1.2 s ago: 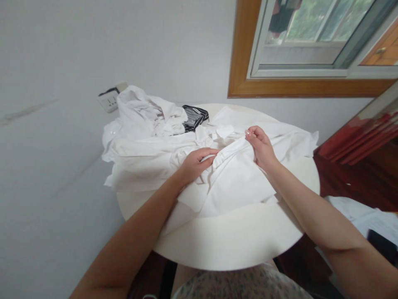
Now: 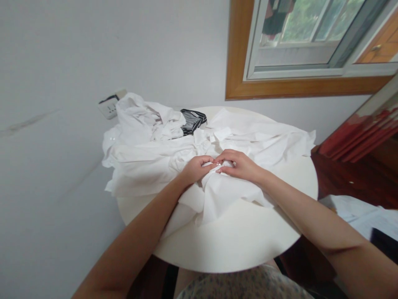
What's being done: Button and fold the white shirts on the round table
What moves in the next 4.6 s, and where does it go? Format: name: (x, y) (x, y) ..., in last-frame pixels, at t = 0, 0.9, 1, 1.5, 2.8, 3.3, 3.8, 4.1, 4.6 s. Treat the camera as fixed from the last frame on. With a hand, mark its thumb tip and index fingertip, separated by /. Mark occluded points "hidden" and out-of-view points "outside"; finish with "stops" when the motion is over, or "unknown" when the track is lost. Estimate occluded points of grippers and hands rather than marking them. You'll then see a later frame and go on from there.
white button-up shirt: (213, 176) (211, 174) (213, 176) (219, 190) (203, 211) (170, 165) (147, 134) (145, 138) (153, 139)
left hand: (218, 165)/(217, 168) (174, 132)/(179, 144) (168, 130)/(177, 143) (195, 154)/(183, 142) (195, 181)/(196, 158) unknown
right hand: (218, 171)/(214, 165) (246, 144)/(244, 143) (253, 149)/(247, 149) (240, 150)/(248, 137) (227, 164)/(221, 162) (231, 155)/(225, 152) (230, 156)/(224, 153) (230, 154)/(225, 151) (234, 142)/(235, 146)

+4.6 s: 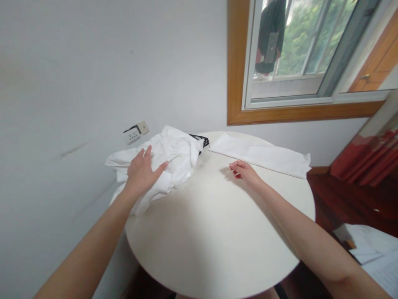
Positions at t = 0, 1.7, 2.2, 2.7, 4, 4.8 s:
white button-up shirt: (163, 162) (160, 162) (154, 163) (147, 165) stops
white button-up shirt: (261, 154) (261, 154) (261, 154) (259, 153) (225, 170) (226, 204)
left hand: (166, 165)/(150, 148) (155, 165)/(153, 156) unknown

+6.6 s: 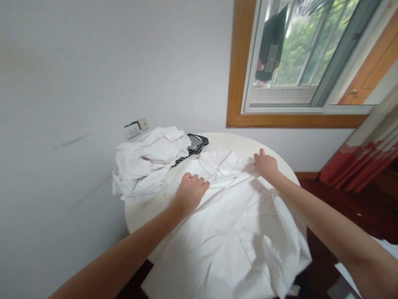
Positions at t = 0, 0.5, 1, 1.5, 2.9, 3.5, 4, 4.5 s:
white button-up shirt: (230, 226) (239, 222) (233, 223) (233, 222) (230, 221) (231, 220) (230, 219) (222, 222)
left hand: (202, 188)/(206, 186) (165, 195)/(167, 202) (217, 164)/(221, 161) (219, 172)/(223, 168) (222, 169)/(221, 168) (213, 160)/(213, 159) (210, 162)/(212, 158) (217, 172)/(218, 168)
right hand: (256, 162)/(255, 157) (263, 158)/(258, 147) (229, 168)/(225, 162) (228, 172)/(224, 166) (227, 169)/(225, 169) (242, 175)/(240, 177) unknown

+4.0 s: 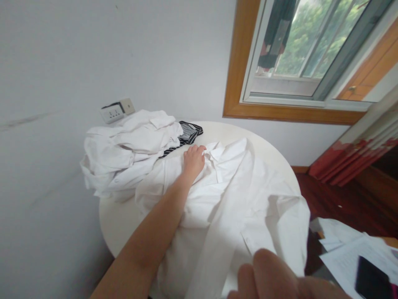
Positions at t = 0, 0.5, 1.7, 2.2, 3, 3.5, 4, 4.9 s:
white button-up shirt: (223, 218) (214, 223) (223, 221) (224, 223) (224, 221) (224, 221) (225, 221) (222, 217)
left hand: (203, 155)/(206, 151) (210, 166)/(212, 163) (213, 171)/(215, 171) (213, 173)/(218, 171) (216, 169)/(217, 174) (219, 169)/(217, 175) (217, 171)/(217, 174) (205, 151)/(209, 149)

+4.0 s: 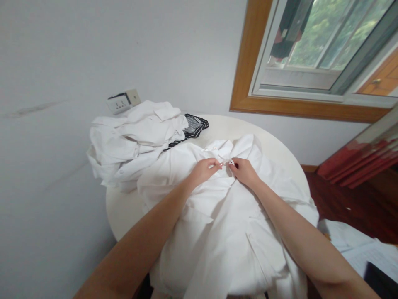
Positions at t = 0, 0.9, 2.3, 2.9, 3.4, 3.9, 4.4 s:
left hand: (222, 166)/(221, 170) (210, 145)/(214, 143) (220, 172)/(223, 170) (220, 170)/(220, 170) (220, 169)/(219, 169) (220, 167)/(220, 169) (217, 169)/(221, 169)
right hand: (229, 165)/(228, 170) (242, 145)/(239, 137) (227, 157)/(229, 143) (224, 175)/(216, 156) (224, 176)/(217, 158) (226, 172)/(217, 155) (225, 173)/(217, 160)

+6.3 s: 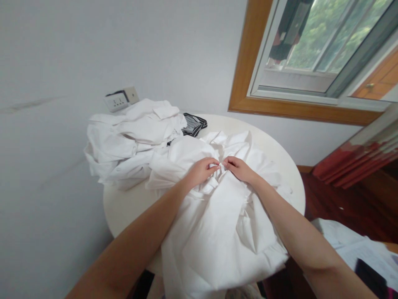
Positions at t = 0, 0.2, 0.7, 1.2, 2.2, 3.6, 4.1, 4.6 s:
white button-up shirt: (223, 210) (223, 210) (224, 210) (224, 211) (227, 203) (223, 205) stops
left hand: (219, 167)/(220, 167) (220, 167)/(219, 168) (219, 168)/(220, 171) (220, 167)/(219, 168) (197, 140)/(196, 143) (209, 166)/(214, 164) (212, 167)/(216, 166) (216, 165)/(219, 162)
right hand: (224, 163)/(225, 168) (224, 164)/(226, 169) (222, 163)/(225, 171) (222, 162)/(223, 170) (267, 133)/(260, 142) (223, 174)/(232, 181) (220, 165)/(218, 166) (222, 156)/(225, 163)

